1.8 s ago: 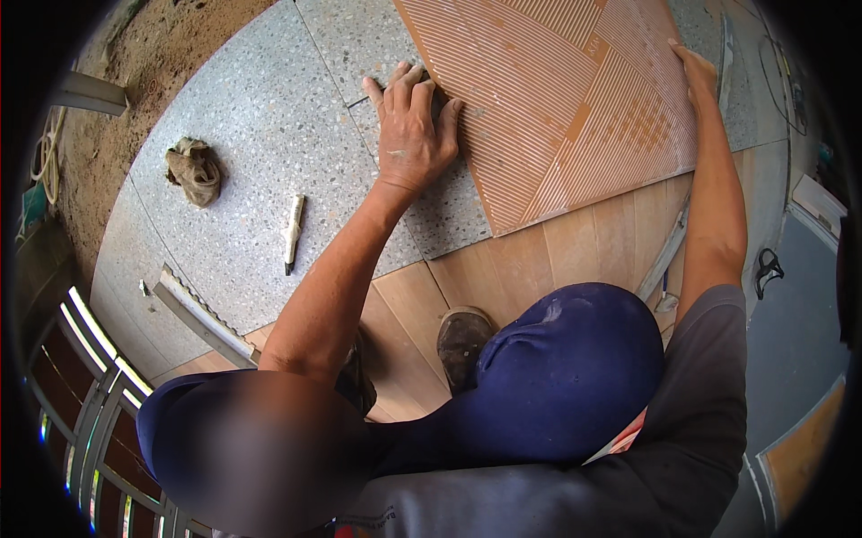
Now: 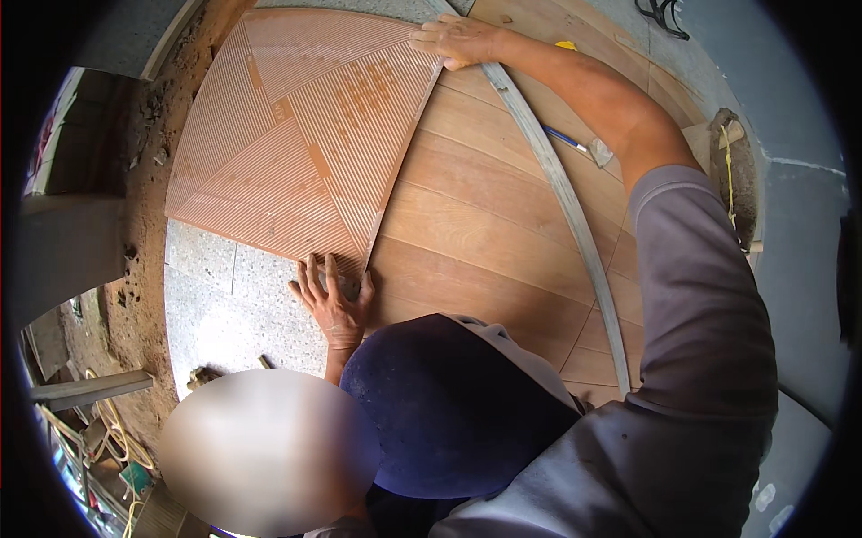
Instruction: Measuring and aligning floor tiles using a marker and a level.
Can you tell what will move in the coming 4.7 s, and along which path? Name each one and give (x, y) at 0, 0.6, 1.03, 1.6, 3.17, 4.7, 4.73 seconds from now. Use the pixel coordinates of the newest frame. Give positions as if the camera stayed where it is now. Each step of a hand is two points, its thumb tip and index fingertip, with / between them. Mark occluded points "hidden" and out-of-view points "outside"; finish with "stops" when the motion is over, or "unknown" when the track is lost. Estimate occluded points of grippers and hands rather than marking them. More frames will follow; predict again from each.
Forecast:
large terracotta tile with ribbed back: (307, 132) (305, 133) (302, 132) (301, 129) (311, 136) (292, 123) (292, 123)
long metal straightedge level: (550, 161) (550, 161) (550, 161) (550, 161) (550, 161) (263, 142) (256, 155)
left hand: (365, 277)/(329, 254) (364, 277)/(330, 254) (365, 275)/(330, 253) (368, 275)/(333, 252) (373, 268)/(337, 247) (276, 234)/(270, 229) (271, 231)/(265, 226)
right hand: (448, 59)/(412, 39) (441, 75)/(405, 57) (438, 77)/(404, 58) (441, 76)/(413, 53) (449, 68)/(420, 50) (398, 233)/(409, 208) (387, 241)/(397, 217)

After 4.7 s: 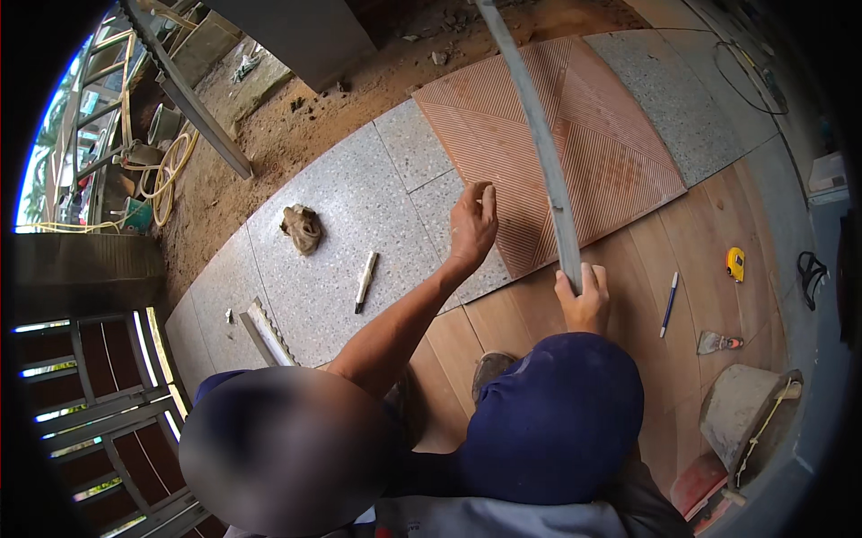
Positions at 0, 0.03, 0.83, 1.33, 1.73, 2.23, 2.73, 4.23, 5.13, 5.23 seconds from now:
long metal straightedge level: (541, 134) (530, 136) (456, 160) (457, 154) (451, 147) (455, 146) (458, 156) (463, 156) (450, 145) (450, 143)
left hand: (492, 194)/(488, 187) (491, 188)/(486, 181) (450, 146)/(435, 148) (446, 138)/(436, 138) (445, 140)/(442, 144) (447, 140)/(442, 143) (443, 139)/(439, 143) (450, 137)/(442, 138) (445, 141)/(439, 144) (443, 140)/(436, 144)
right hand: (566, 275)/(586, 267) (555, 272)/(573, 265) (498, 264)/(516, 260) (503, 263)/(520, 261) (511, 284)/(529, 263) (509, 281)/(525, 261) (507, 277)/(523, 256) (514, 286)/(531, 266) stops

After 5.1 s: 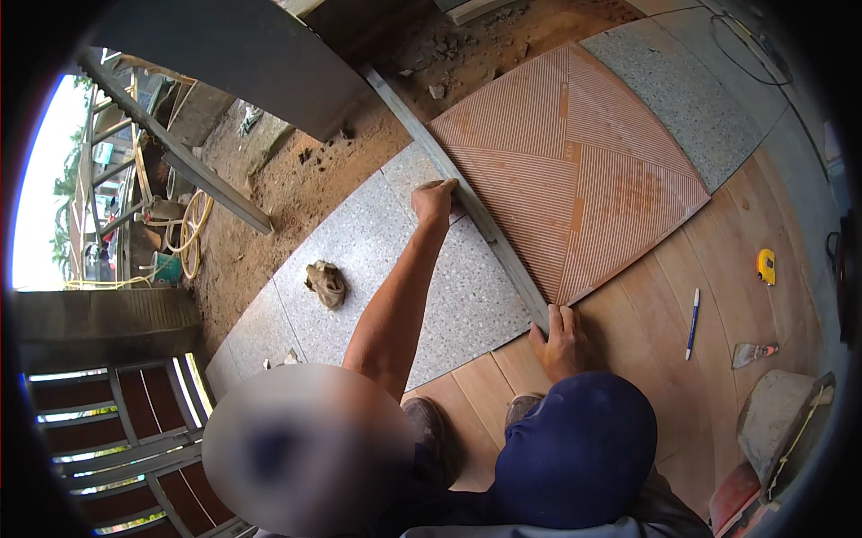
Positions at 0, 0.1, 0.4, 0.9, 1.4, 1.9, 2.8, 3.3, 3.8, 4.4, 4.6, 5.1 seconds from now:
long metal straightedge level: (459, 186) (458, 184) (458, 185) (464, 199) (480, 214) (500, 230) (465, 195) stops

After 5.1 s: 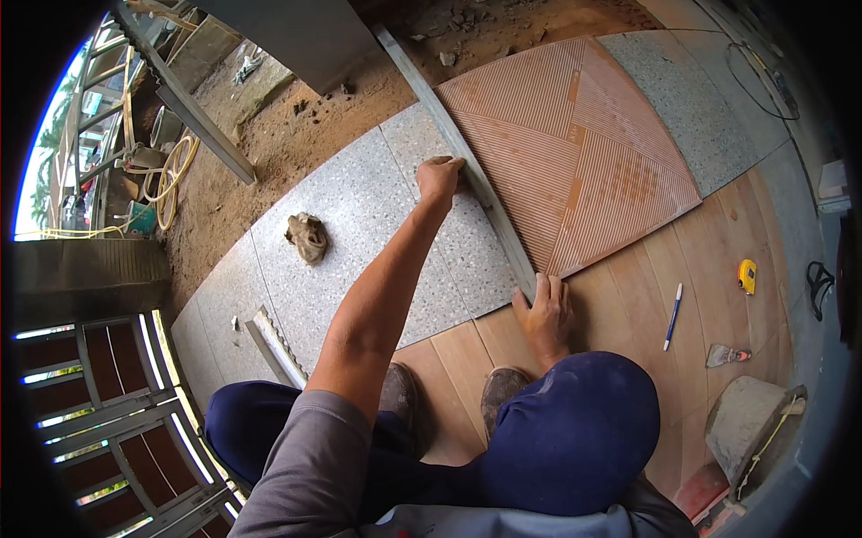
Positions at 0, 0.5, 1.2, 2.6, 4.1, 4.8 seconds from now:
large terracotta tile with ribbed back: (570, 149) (570, 149) (570, 149) (570, 149) (562, 166) (562, 168)
long metal straightedge level: (465, 159) (461, 167) (619, 199) (731, 237) (696, 336) (696, 336)
left hand: (457, 158)/(453, 158) (450, 155)/(451, 158) (465, 187)/(459, 175) (474, 210)/(468, 188) stops
right hand: (518, 291)/(538, 276) (519, 292)/(538, 275) (630, 320)/(653, 312) (713, 241)/(728, 238) (653, 113)/(661, 115) (652, 112)/(659, 115)

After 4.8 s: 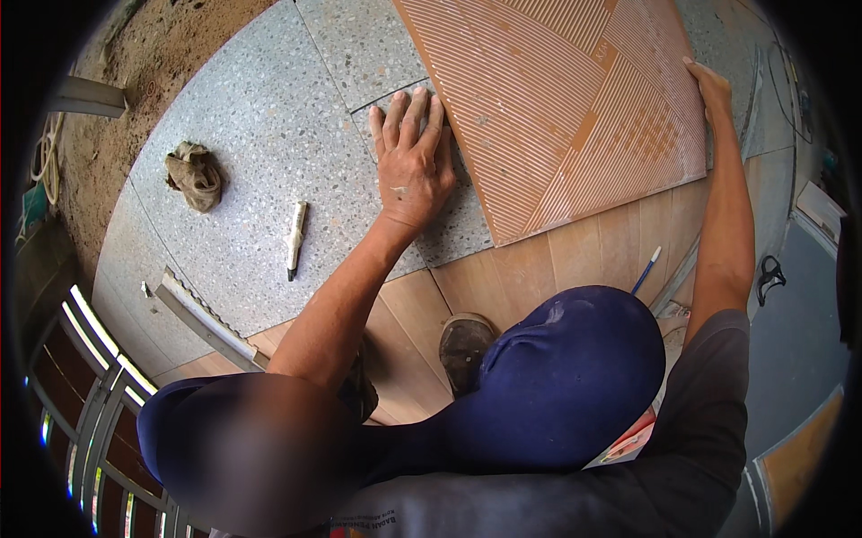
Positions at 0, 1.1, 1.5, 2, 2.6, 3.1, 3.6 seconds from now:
large terracotta tile with ribbed back: (582, 94) (578, 85) (583, 82) (574, 75) (582, 83) stops
long metal straightedge level: (700, 235) (700, 235) (700, 235) (700, 235) (700, 235) (680, 344) (694, 370)
left hand: (441, 130)/(440, 96) (473, 229)/(479, 192) (476, 225)/(482, 190) (474, 223)/(480, 189) (476, 224)/(478, 187) (476, 221)/(477, 185) (488, 227)/(488, 187)
right hand: (686, 58)/(688, 61) (653, 156)/(647, 153) (649, 153)/(644, 145) (659, 163)/(653, 154) (663, 250)/(664, 248) (642, 296)/(652, 300) (644, 313)/(657, 314)

